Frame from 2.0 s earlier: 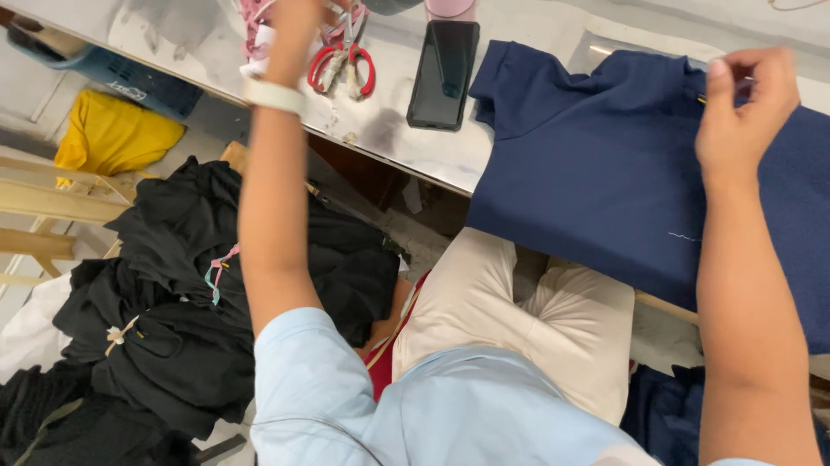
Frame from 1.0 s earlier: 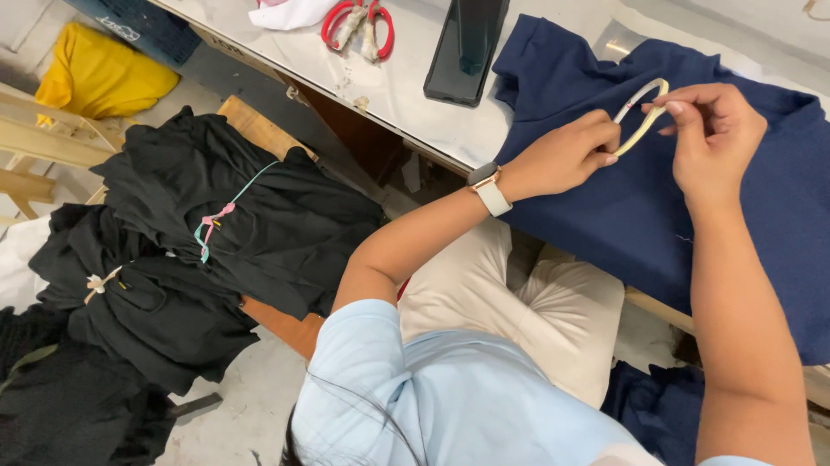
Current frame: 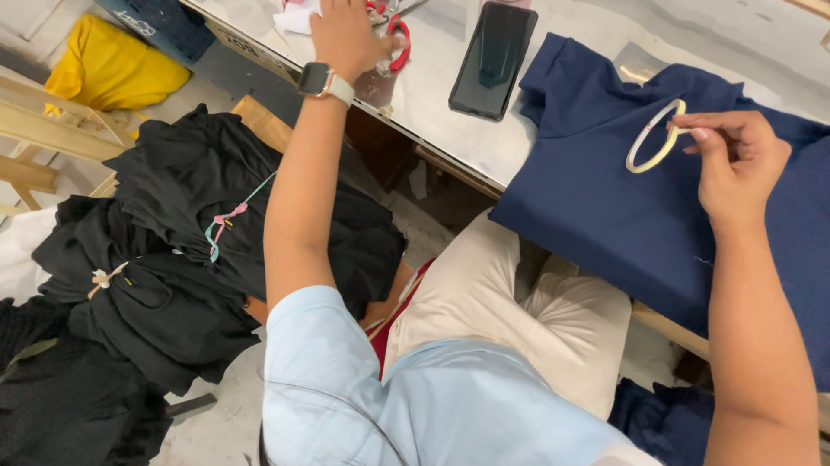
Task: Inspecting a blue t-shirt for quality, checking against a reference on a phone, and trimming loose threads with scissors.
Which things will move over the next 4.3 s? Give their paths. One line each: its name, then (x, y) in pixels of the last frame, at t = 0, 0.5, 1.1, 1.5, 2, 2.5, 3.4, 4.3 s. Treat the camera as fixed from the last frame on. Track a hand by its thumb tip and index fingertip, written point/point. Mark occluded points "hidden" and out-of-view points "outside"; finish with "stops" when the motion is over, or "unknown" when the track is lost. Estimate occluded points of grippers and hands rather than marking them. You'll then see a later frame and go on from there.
navy blue t-shirt: (661, 201) (661, 201) (661, 201) (661, 201) (661, 201) (661, 201) (672, 223) (681, 219)
thin roll of tape: (655, 136) (658, 140) (652, 140) (663, 140) (525, 65) (406, 1) stops
red-handled scissors: (389, 28) (498, 53) (628, 114) (648, 135) (444, 32) (431, 34) stops
left hand: (400, 32)/outside (455, 72)/(472, 46) (589, 97)/(592, 101) (640, 164)/(615, 149) (418, 39)/(429, 20) (655, 94)/(659, 86) (723, 70)/(731, 74) (728, 76)/(726, 83)
right hand: (702, 120)/(699, 126) (701, 124)/(690, 126) (690, 125)/(676, 126) (718, 110)/(721, 114) (727, 132)/(705, 111) (735, 140)/(705, 122) (728, 106)/(751, 86) (696, 129)/(777, 69)

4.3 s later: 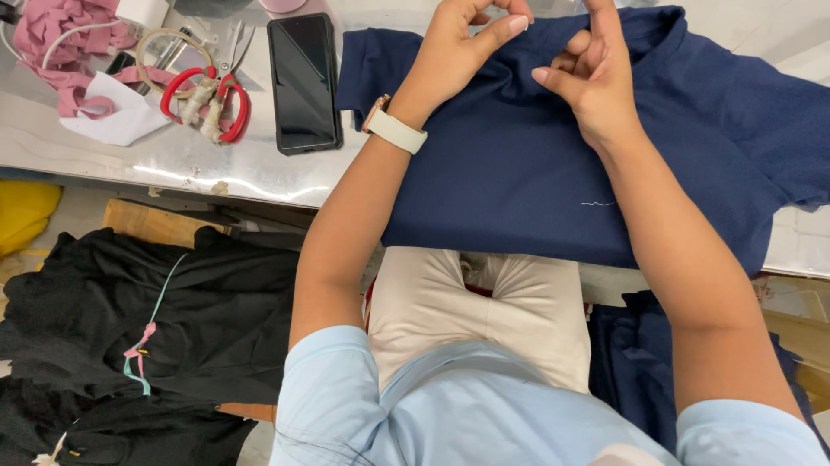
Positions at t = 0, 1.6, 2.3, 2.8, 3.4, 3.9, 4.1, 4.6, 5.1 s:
navy blue t-shirt: (564, 155) (550, 143) (562, 154) (559, 158) (566, 165) (564, 157) stops
black thread snips: hidden hidden (39, 14) (301, 38) (546, 22) (525, 6) (525, 13) (546, 35) (540, 27)
left hand: (524, 16)/(528, 20) (164, 34)/(157, 30) (55, 35)/(44, 16) (318, 40)/outside (564, 29)/(571, 23) (552, 19)/outside (553, 30)/(555, 29) (542, 39)/(550, 28) (560, 49)/(529, 44)
right hand: (532, 68)/outside (558, 24)/(576, 21) (567, 32)/(565, 28) (580, 20)/(555, 39) (549, 44)/(553, 38) (544, 50)/(563, 2) (541, 51)/outside (543, 57)/outside (566, 38)/(583, 18)

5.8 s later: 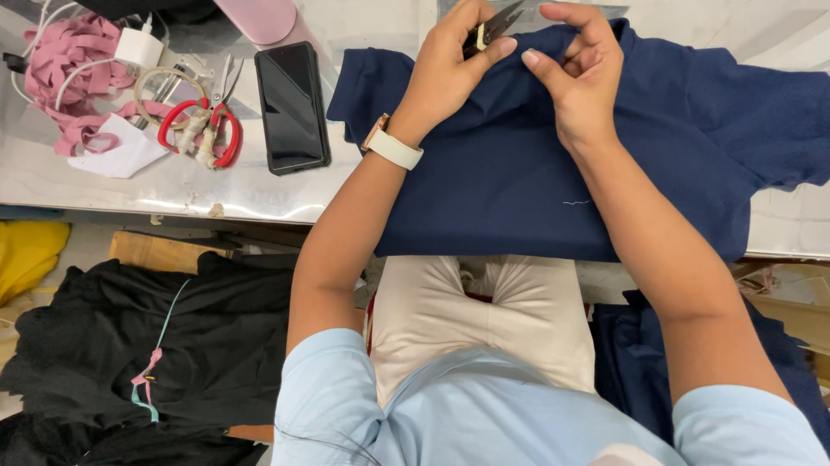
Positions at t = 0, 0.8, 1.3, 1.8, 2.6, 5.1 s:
black thread snips: (492, 28) (508, 40) (512, 40) (513, 41) (515, 41) (436, 22)
left hand: (515, 37)/(488, 44) (520, 48)/(481, 47) (521, 49)/(487, 48) (522, 50)/(488, 47) (521, 48)/(488, 42) (465, 16)/(445, 5)
right hand: (524, 48)/(546, 15) (525, 54)/outside stops

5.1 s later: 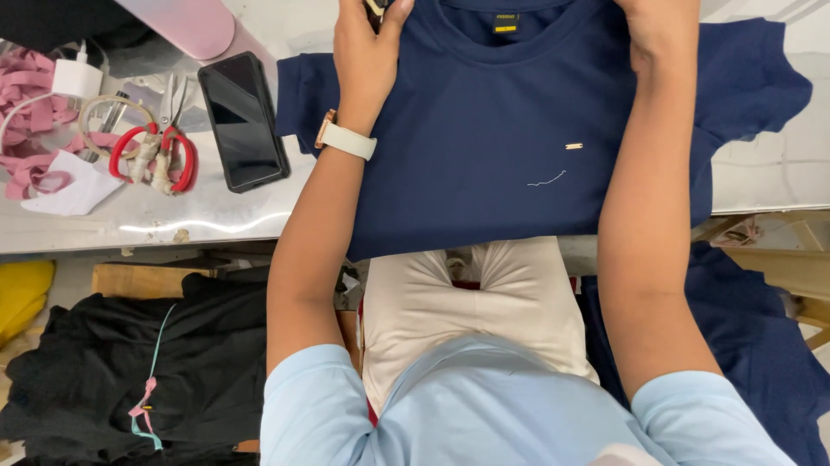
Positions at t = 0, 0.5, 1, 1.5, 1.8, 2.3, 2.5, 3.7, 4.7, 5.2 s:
black thread snips: (376, 9) (373, 10) (382, 14) (491, 1) outside outside outside outside hidden hidden
left hand: outside outside/(380, 3) outside (496, 15)/(488, 11) outside outside (490, 10)/(494, 11) outside outside/(402, 3) outside/(415, 4)

